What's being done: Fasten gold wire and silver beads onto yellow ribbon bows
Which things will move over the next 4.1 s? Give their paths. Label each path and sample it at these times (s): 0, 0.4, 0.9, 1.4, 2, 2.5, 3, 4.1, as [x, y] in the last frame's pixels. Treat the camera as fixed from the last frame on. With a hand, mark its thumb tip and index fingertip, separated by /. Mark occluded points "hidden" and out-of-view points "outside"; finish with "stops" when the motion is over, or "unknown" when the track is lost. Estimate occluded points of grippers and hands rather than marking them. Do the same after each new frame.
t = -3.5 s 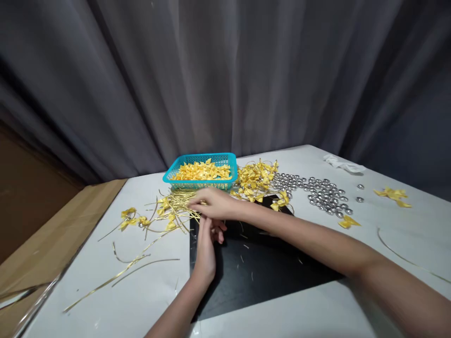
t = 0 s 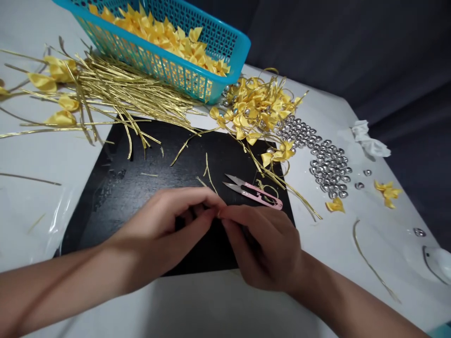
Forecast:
short thin gold wire: [217, 212] [227, 186] [219, 191] [205, 219] [217, 195] [224, 178] [223, 176] [219, 172]
left hand: [220, 212]/[227, 222] [225, 194]/[219, 216] [206, 213]/[207, 239] [204, 228]/[226, 242] [207, 231]/[245, 220] [225, 190]/[220, 181] [226, 188]/[216, 179] [219, 180]/[203, 170]
right hand: [228, 225]/[217, 221] [248, 186]/[236, 184] [237, 176]/[226, 173] [217, 190]/[206, 185] [216, 189]/[206, 186] [227, 189]/[220, 175] [232, 174]/[229, 177] [229, 174]/[227, 178]

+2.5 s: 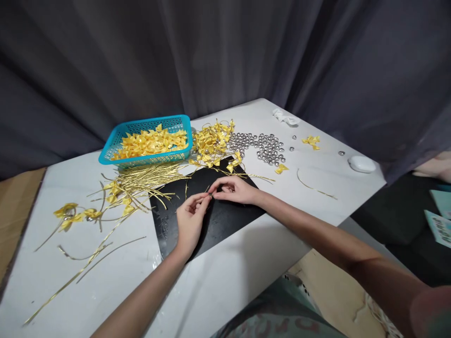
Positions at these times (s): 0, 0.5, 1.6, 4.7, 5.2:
short thin gold wire: [211, 193] [210, 192] [208, 192] [201, 200] [201, 200]

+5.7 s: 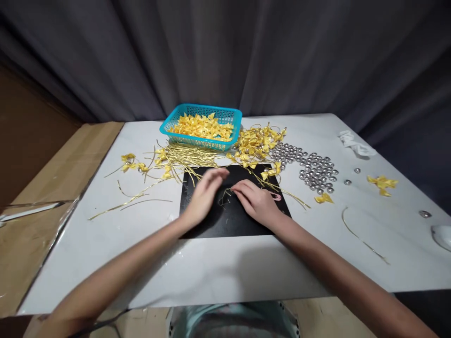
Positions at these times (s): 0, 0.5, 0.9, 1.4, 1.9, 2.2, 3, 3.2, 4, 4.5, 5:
short thin gold wire: [225, 194] [234, 190] [237, 193] [236, 192] [234, 191] [237, 194] [236, 193] [238, 194] [237, 194] stops
right hand: [237, 192]/[230, 192] [240, 192]/[234, 192] [241, 190]/[237, 192] [242, 194]/[237, 189] [239, 195]/[236, 193] [241, 191]/[239, 194] [241, 197]/[234, 199] [243, 196]/[235, 199] [238, 192]/[234, 194] [239, 192]/[238, 197] [239, 195]/[237, 200]

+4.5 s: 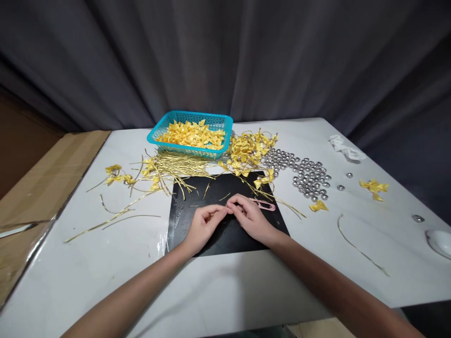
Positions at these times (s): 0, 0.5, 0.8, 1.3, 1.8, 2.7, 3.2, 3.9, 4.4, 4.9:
left hand: [230, 209]/[233, 215] [220, 203]/[224, 210] [226, 204]/[228, 209] [226, 207]/[231, 205] [232, 211]/[230, 209] [229, 206]/[225, 214] [229, 206]/[223, 214] [229, 205]/[225, 211] stops

